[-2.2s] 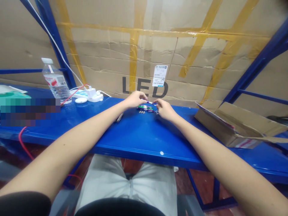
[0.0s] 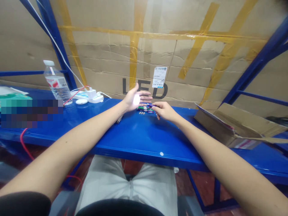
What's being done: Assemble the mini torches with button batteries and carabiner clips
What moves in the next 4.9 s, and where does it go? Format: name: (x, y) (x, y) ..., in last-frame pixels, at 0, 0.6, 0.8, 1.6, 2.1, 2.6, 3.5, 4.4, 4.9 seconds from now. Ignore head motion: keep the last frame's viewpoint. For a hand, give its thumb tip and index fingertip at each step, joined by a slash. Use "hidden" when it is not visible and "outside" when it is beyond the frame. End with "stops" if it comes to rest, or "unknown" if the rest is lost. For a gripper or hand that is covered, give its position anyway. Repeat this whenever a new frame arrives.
blue mini torch: (151, 105) (151, 105) (152, 105) (153, 104) (148, 101) (144, 103) stops
left hand: (139, 83)/(152, 93) (139, 83)/(152, 93) (139, 83)/(152, 94) (141, 84)/(153, 95) (145, 100)/(144, 99) (140, 102)/(140, 102) (139, 100)/(140, 103) (139, 97)/(141, 104) (133, 94)/(135, 101)
right hand: (151, 107)/(150, 111) (151, 107)/(151, 111) (152, 106)/(152, 111) (154, 105)/(155, 110) (147, 102)/(145, 103) (150, 104)/(148, 103) (152, 105)/(148, 103) (140, 106)/(138, 108) (124, 119)/(119, 118)

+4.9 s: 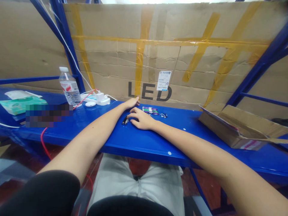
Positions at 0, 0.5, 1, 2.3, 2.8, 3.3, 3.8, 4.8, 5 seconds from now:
silver-pink mini torch: (127, 121) (129, 121) (128, 122) (159, 112) (159, 113) (160, 117) (158, 115) (162, 113) (162, 113)
left hand: (138, 97)/(140, 103) (138, 97)/(140, 103) (138, 97)/(140, 103) (145, 112)/(149, 114) (145, 113)/(150, 116) (145, 116)/(150, 119) (149, 119)/(150, 120) (162, 113)/(162, 114) (162, 113)/(162, 114)
right hand: (131, 120)/(127, 119) (133, 120)/(130, 122) (133, 121)/(129, 123) (158, 110)/(158, 110) (155, 110)/(159, 111) (156, 116)/(159, 115) (159, 119)/(159, 119) (162, 119)/(161, 118) (161, 118)/(161, 117)

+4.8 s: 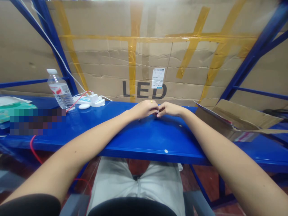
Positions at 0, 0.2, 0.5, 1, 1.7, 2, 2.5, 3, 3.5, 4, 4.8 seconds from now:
silver-pink mini torch: (158, 111) (158, 111) (158, 109) (158, 108) (156, 114) (154, 117) (155, 114) (155, 114) (155, 114) (156, 114) (155, 111)
left hand: (157, 111)/(158, 112) (157, 112)/(157, 113) (158, 111)/(157, 112) (157, 110)/(157, 110) (143, 116)/(143, 117) (143, 117)/(143, 118) (148, 113)/(149, 114) (152, 113)/(154, 113) (154, 114)/(155, 115) (141, 115)/(144, 117) (154, 114)/(152, 113)
right hand: (158, 117)/(157, 116) (157, 116)/(157, 115) (156, 115)/(156, 114) (156, 113)/(156, 110) (156, 121)/(153, 118) (154, 122)/(151, 120) (155, 119)/(154, 117) (155, 119)/(154, 117) (155, 118)/(154, 116) (155, 119)/(154, 117) (154, 114)/(153, 112)

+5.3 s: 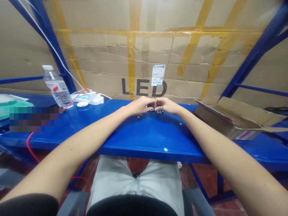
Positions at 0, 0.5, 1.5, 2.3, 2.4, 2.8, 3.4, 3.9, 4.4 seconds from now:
left hand: (153, 109)/(154, 109) (153, 109)/(154, 108) (154, 106)/(155, 106) (146, 106)/(149, 108) (140, 109)/(143, 111) (139, 115)/(141, 117) (139, 114)/(142, 115) (140, 116)/(140, 117) (147, 108)/(151, 108)

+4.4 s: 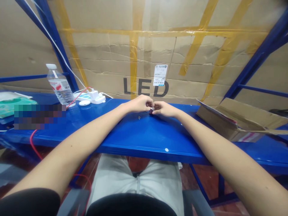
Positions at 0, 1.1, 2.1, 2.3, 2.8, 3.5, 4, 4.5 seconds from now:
silver-pink mini torch: (153, 109) (143, 97) (149, 99) (150, 101) (151, 103) (153, 104) (155, 105) (156, 104)
small torch end cap: (139, 117) (138, 118) (153, 100) (153, 101) (155, 104) (158, 104) stops
left hand: (148, 108)/(153, 108) (145, 96)/(148, 93) (151, 101)/(153, 99) (152, 101)/(152, 105) (153, 105)/(151, 105) (155, 104)/(154, 104) (156, 105)/(157, 105) (156, 103)/(157, 105)
right hand: (152, 114)/(151, 109) (138, 116)/(142, 116) (152, 100)/(155, 100) (153, 101)/(155, 101) (155, 104)/(158, 109) (155, 106)/(161, 109) (158, 105)/(163, 108) (158, 106)/(165, 108)

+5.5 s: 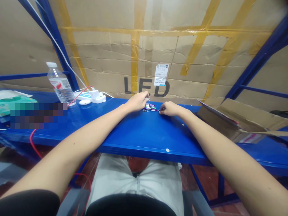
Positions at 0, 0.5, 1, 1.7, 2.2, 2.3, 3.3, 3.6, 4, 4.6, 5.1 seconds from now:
silver-pink mini torch: (147, 99) (148, 100) (150, 102) (150, 103) (151, 103) (151, 104) (145, 97) (145, 98) (150, 102) stops
silver carabiner clip: (160, 112) (156, 104) (154, 103) (154, 103) hidden hidden (149, 102) (149, 102) (153, 106) (158, 111) hidden
left hand: (146, 100)/(149, 99) (147, 101)/(150, 100) (150, 103)/(152, 103) (150, 103)/(153, 104) (153, 104)/(155, 104) (153, 104)/(155, 105) (147, 98)/(147, 99) (147, 99)/(148, 100) (152, 105)/(151, 103) (151, 100)/(153, 99) (142, 81)/(154, 91)
right hand: (161, 113)/(161, 113) (158, 106)/(157, 104) (154, 107)/(155, 105) (155, 103)/(158, 103) (156, 106)/(154, 108) (156, 106)/(153, 108) (158, 113)/(155, 115) (175, 115)/(175, 117) (151, 106)/(150, 104) (152, 103)/(155, 106) (150, 104)/(156, 107)

